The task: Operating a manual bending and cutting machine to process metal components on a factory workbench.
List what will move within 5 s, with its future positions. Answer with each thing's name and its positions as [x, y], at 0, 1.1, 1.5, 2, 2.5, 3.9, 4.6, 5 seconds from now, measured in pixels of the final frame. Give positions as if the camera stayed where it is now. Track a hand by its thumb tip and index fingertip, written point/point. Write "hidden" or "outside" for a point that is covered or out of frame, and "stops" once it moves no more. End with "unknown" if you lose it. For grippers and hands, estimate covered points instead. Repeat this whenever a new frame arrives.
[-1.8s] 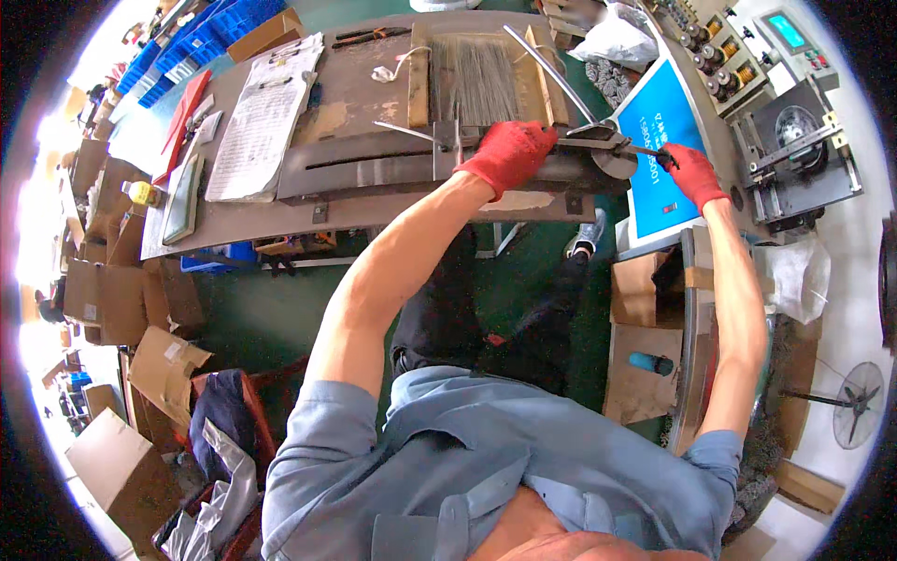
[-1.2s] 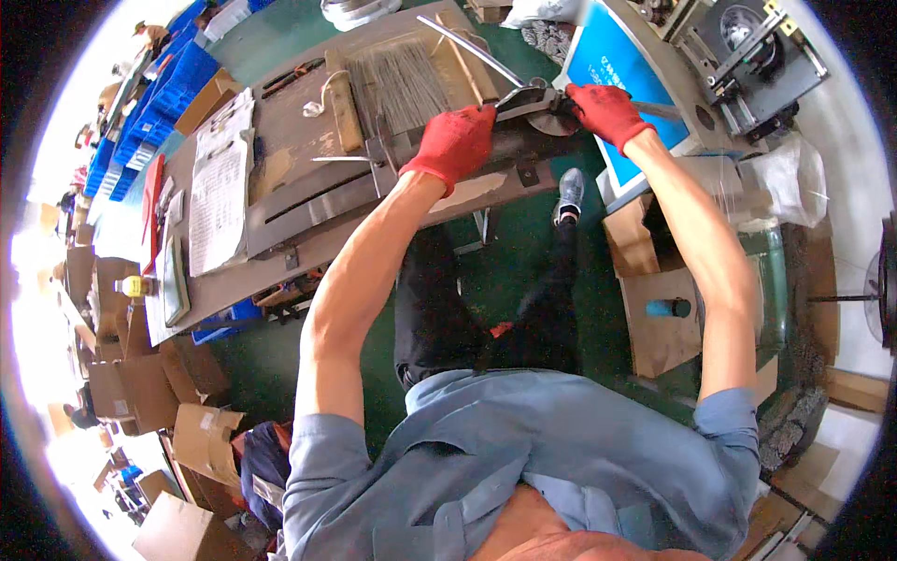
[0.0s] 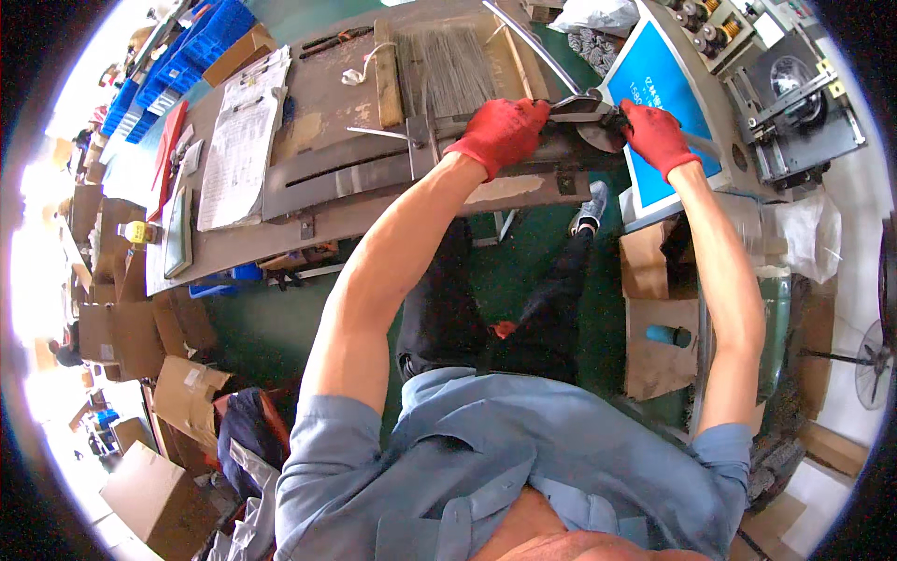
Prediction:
steel lever handle of the bender: [534, 46] [534, 46] [534, 46] [668, 120] [659, 224] [496, 157] [665, 185] [668, 172]
bundle of thin metal wires: [605, 119] [609, 113] [578, 115] [622, 126] [607, 167] [558, 124] [543, 72] [432, 22]
left hand: [538, 125]/[537, 114] [529, 126]/[530, 111] [527, 128]/[528, 113] [532, 131]/[531, 114] [540, 129]/[536, 115] [527, 128]/[522, 130] [490, 67]/[512, 49] [442, 34]/[462, 40]
right hand: [625, 119]/[625, 111] [618, 122]/[608, 96] [614, 126]/[546, 75] [670, 166]/[663, 104] [660, 202]/[645, 203] [513, 146]/[509, 155] [653, 202]/[665, 184] [660, 197]/[671, 179]

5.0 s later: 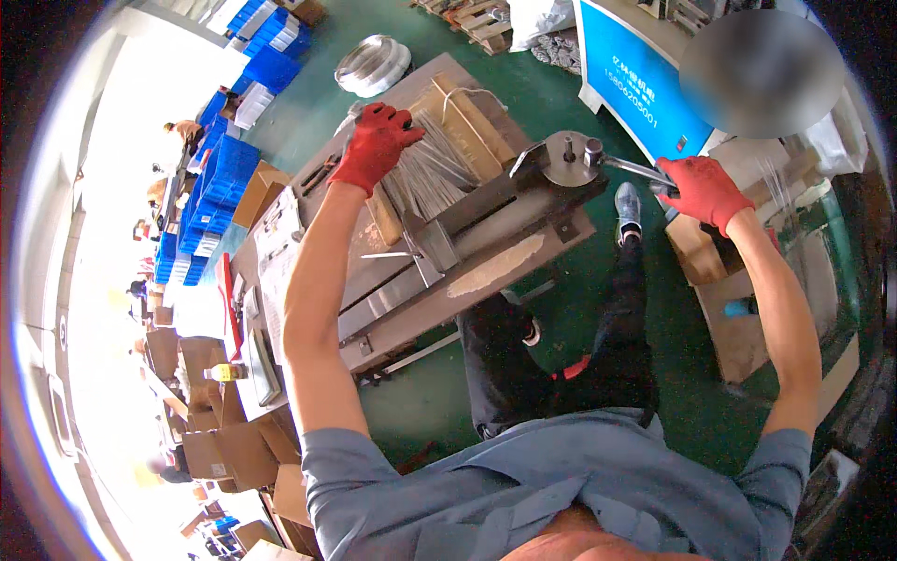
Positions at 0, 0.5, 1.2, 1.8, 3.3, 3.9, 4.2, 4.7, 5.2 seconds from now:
steel lever handle of the bender: [650, 173] [652, 173] [644, 165] [582, 76] [539, 86] [538, 75] [548, 79] [536, 85] [539, 81]
left hand: [399, 135]/[419, 131] [436, 152]/[451, 132] [552, 111]/[532, 80] [577, 141]/[572, 114] [575, 146]/[571, 115] [575, 135]/[565, 111] [577, 138]/[568, 107] [562, 144]/[548, 109] [564, 141]/[552, 106]
right hand: [662, 193]/[666, 168] [661, 192]/[664, 169] [659, 180]/[650, 151] [600, 290]/[592, 288] [592, 327]/[592, 313] [588, 318]/[592, 311] [581, 319]/[581, 316] [569, 322]/[575, 313] [569, 322]/[579, 311]

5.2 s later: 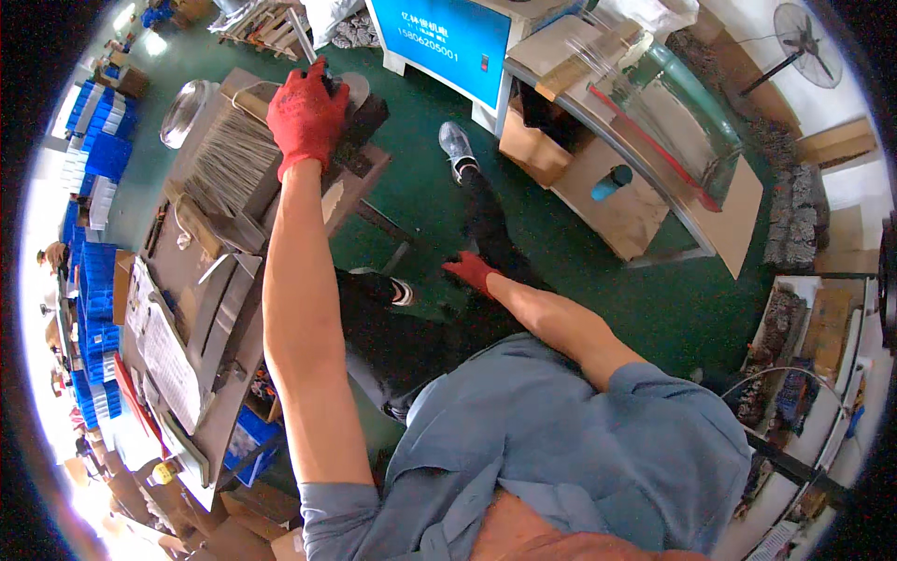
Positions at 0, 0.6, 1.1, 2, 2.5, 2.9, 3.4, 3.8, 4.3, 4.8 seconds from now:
left hand: [342, 85]/[323, 59] [351, 74]/[337, 45] [344, 83]/[328, 56] [356, 75]/[341, 46] [344, 87]/[327, 60] [344, 87]/[327, 59] [347, 83]/[332, 55] [343, 87]/[328, 58] [338, 90]/[322, 62] [345, 86]/[327, 58]

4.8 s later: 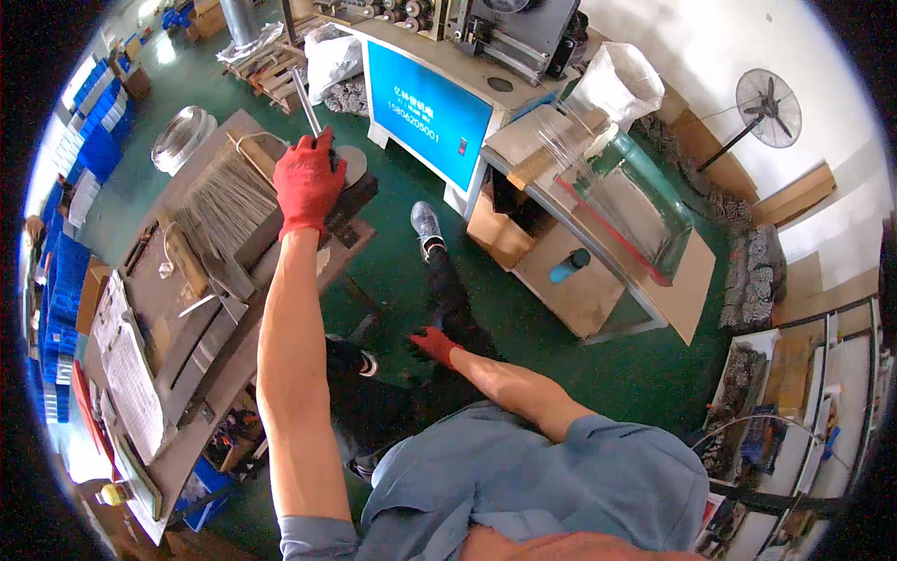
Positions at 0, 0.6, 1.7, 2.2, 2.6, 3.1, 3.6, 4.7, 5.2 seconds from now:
steel lever handle of the bender: [307, 105] [305, 111] [308, 108] [301, 107] [290, 122] [298, 111] [290, 118] [284, 120] [272, 129]
left hand: [337, 161]/[326, 130] [338, 161]/[328, 132] [331, 165]/[335, 137] [339, 158]/[341, 136] [326, 169]/[329, 148] [336, 161]/[338, 137] [331, 156]/[334, 145] stops
right hand: [405, 339]/[408, 336] [410, 336]/[413, 332] [410, 338]/[411, 338] [414, 339]/[414, 332] [410, 342]/[411, 337] [410, 338]/[412, 334] [417, 343]/[414, 331] [419, 333]/[422, 330] [422, 323]/[423, 324]

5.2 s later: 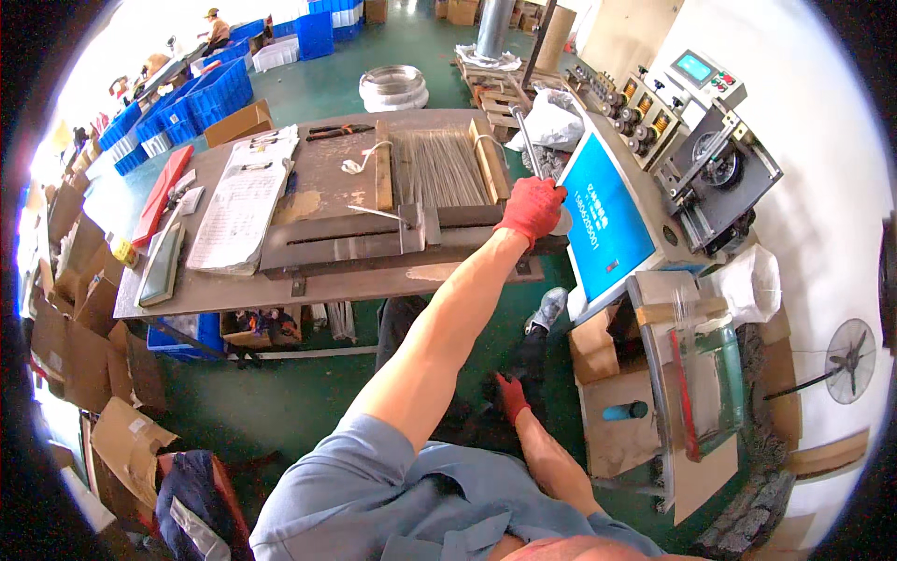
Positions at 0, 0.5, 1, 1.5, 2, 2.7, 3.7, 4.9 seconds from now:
steel lever handle of the bender: [530, 149] [530, 149] [525, 150] [537, 152] [549, 153] [542, 152] stops

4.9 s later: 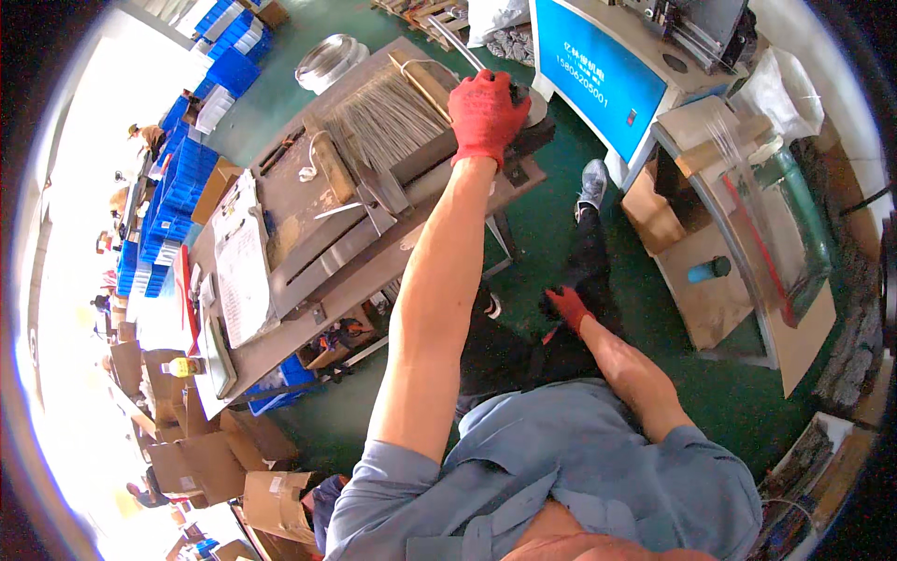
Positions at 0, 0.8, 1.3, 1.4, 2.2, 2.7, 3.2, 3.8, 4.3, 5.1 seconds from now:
steel lever handle of the bender: [462, 50] [466, 48] [469, 37] [491, 29] [463, 42] [448, 51] [472, 42] stops
left hand: [526, 97]/[506, 89] [536, 98]/[515, 91] [547, 92]/[531, 85] [570, 91]/[552, 82] [548, 98]/[531, 87] [534, 103]/[515, 94] [548, 98]/[530, 88] [544, 101]/[526, 86] [541, 100]/[523, 89] [537, 99]/[520, 91]
right hand: [546, 290]/[554, 285] [549, 291]/[549, 291] [567, 283]/[566, 280] [572, 286]/[576, 275] [573, 292]/[559, 277] [567, 295]/[559, 280] [564, 284]/[567, 282] [557, 285]/[557, 283] stops

